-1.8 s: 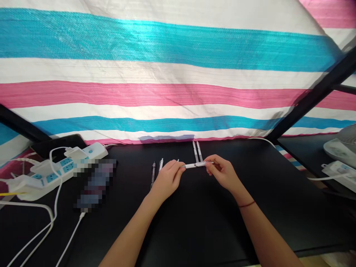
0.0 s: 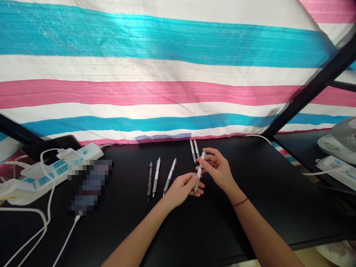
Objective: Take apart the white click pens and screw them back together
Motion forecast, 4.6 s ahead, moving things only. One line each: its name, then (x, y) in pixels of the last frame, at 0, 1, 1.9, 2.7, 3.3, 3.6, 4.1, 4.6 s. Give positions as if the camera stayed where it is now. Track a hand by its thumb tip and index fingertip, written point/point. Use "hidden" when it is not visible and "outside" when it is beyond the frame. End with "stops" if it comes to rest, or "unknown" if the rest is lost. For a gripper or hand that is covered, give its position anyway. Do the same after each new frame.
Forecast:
white click pen with grey grip: (200, 171) (198, 174) (199, 174) (199, 173) (182, 159) (206, 151) (201, 152) (199, 151)
left hand: (199, 177)/(203, 179) (199, 177)/(202, 180) (201, 179)/(202, 182) (201, 179)/(203, 182) (187, 167)/(189, 163) (180, 164)/(181, 157) (168, 164)/(169, 165) (173, 171)/(171, 172)
right hand: (201, 161)/(203, 152) (200, 162)/(200, 153) (200, 163)/(199, 154) (201, 162)/(201, 151) (190, 174)/(188, 171) (205, 158)/(206, 162) (204, 159)/(207, 165) (205, 158)/(204, 161)

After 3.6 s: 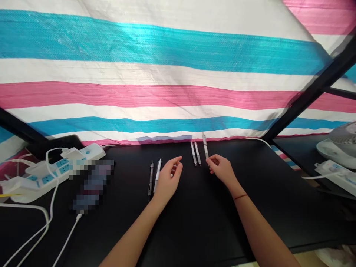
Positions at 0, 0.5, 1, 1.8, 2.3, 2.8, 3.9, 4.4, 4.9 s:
white click pen with grey grip: (171, 177) (171, 177) (173, 170) (188, 165) (189, 160) (189, 161) (189, 159) (191, 157) (207, 154)
left hand: (181, 165)/(182, 159) (169, 165)/(170, 166) (173, 172)/(171, 173) (179, 168)/(181, 169) (175, 164)/(178, 160) (176, 163)/(178, 160) (175, 163)/(177, 160) (173, 161)/(176, 160) (167, 156)/(169, 154)
right hand: (205, 160)/(207, 164) (204, 161)/(207, 167) (205, 159)/(205, 163) (200, 163)/(199, 165) (205, 159)/(204, 157) (207, 155)/(207, 161) (207, 156)/(207, 160) (210, 155)/(209, 155) (221, 149)/(220, 153)

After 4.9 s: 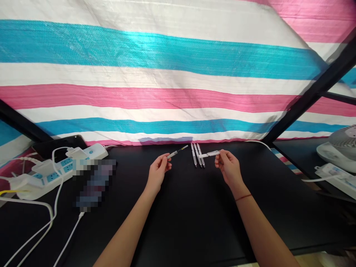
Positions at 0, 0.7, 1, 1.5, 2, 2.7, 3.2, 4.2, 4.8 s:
white click pen with grey grip: (207, 155) (203, 152) (198, 153) (191, 159) (191, 160) (190, 160) (190, 160) (200, 168) (198, 173)
left hand: (168, 157)/(170, 154) (169, 157)/(170, 156) (171, 158)/(172, 157) (176, 161)/(177, 160) (177, 162)/(177, 160) (176, 162)/(176, 160) (176, 162)/(177, 161) (196, 179)/(201, 178) (199, 186)/(202, 184)
right hand: (221, 150)/(220, 154) (217, 152)/(215, 152) (216, 152)/(215, 152) (210, 156)/(208, 154) (210, 155)/(208, 161) (209, 157)/(208, 157) (208, 159)/(207, 160) (203, 162)/(205, 153) (198, 169)/(199, 156)

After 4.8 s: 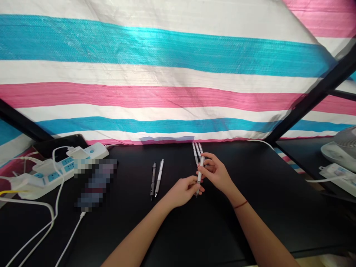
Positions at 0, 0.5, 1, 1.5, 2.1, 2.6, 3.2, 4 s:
white click pen with grey grip: (200, 174) (199, 174) (200, 176) (200, 176) (199, 177) (200, 178) (195, 168) (207, 154)
left hand: (201, 186)/(204, 184) (202, 187)/(205, 185) (202, 187)/(205, 186) (202, 187)/(205, 187) (203, 187)/(205, 187) (202, 187)/(205, 187) (199, 179)/(199, 177) (192, 173)/(194, 170)
right hand: (200, 169)/(201, 156) (199, 168)/(200, 156) (199, 168)/(201, 157) (199, 168)/(201, 157) (199, 168)/(201, 157) (200, 168)/(201, 158) (200, 166)/(201, 158) (210, 162)/(214, 169)

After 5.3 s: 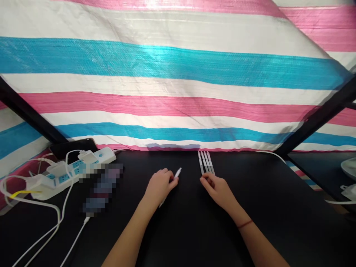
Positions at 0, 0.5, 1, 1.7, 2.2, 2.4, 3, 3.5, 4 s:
white click pen with grey grip: (172, 182) (193, 180) (195, 180) (197, 173) (195, 169) stops
left hand: (177, 179)/(173, 183) (191, 183)/(189, 185) (192, 183)/(190, 186) (186, 175)/(189, 175) (182, 173)/(185, 170) stops
right hand: (202, 179)/(203, 181) (203, 173)/(203, 178) (205, 173)/(208, 184) (210, 171)/(209, 168) (214, 167)/(214, 175) (215, 166)/(215, 175) (214, 166)/(214, 172) (214, 166)/(215, 175) (213, 168)/(213, 170)

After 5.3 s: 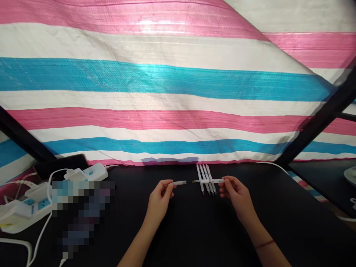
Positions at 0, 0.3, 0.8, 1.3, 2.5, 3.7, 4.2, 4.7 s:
white click pen with grey grip: (201, 181) (200, 183) (196, 187) (196, 186) (210, 197) (209, 208) stops
left hand: (173, 184)/(174, 182) (176, 185)/(177, 184) (179, 188)/(180, 187) (180, 188)/(179, 185) (202, 213)/(205, 207) (212, 222)/(215, 216) stops
right hand: (224, 179)/(222, 179) (222, 180)/(220, 180) (218, 183)/(216, 189) (218, 184)/(217, 189) (219, 184)/(221, 176) (209, 195)/(210, 182) stops

